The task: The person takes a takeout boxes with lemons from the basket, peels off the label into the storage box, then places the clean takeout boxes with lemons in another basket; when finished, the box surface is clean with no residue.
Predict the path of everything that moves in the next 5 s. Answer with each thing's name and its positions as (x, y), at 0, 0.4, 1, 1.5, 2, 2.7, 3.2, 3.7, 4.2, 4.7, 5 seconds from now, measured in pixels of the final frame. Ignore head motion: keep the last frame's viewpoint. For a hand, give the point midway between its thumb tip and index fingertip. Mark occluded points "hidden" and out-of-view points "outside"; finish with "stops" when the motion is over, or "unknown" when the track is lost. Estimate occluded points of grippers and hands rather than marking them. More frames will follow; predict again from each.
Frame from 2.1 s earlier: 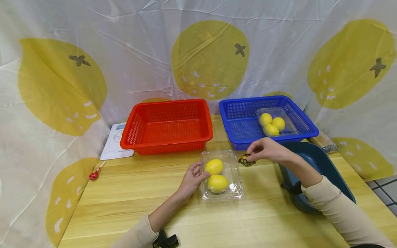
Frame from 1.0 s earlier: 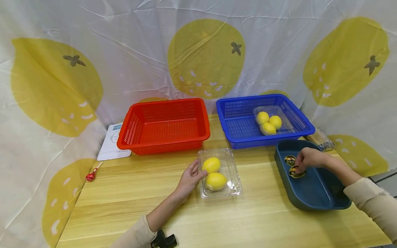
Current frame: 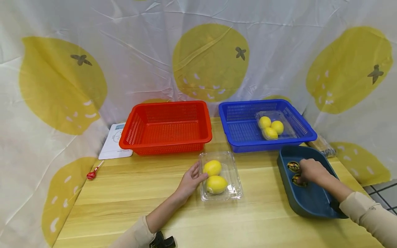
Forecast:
right hand: (297, 181) (297, 183) (300, 183) (299, 178) (287, 166) (255, 160) (235, 169) (226, 172) stops

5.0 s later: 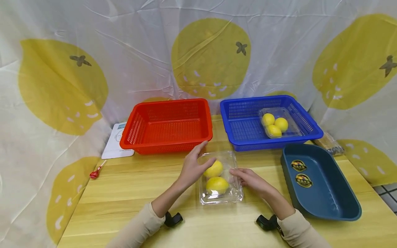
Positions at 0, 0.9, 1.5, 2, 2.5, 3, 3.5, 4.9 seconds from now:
clear takeout box with two lemons: (220, 177) (222, 179) (221, 179) (222, 180) (225, 181) (240, 190) (252, 183) (261, 120)
left hand: (208, 150) (232, 129) stops
right hand: (227, 174) (227, 174) (227, 174) (227, 175) (231, 177) (246, 181) (262, 179) (267, 111)

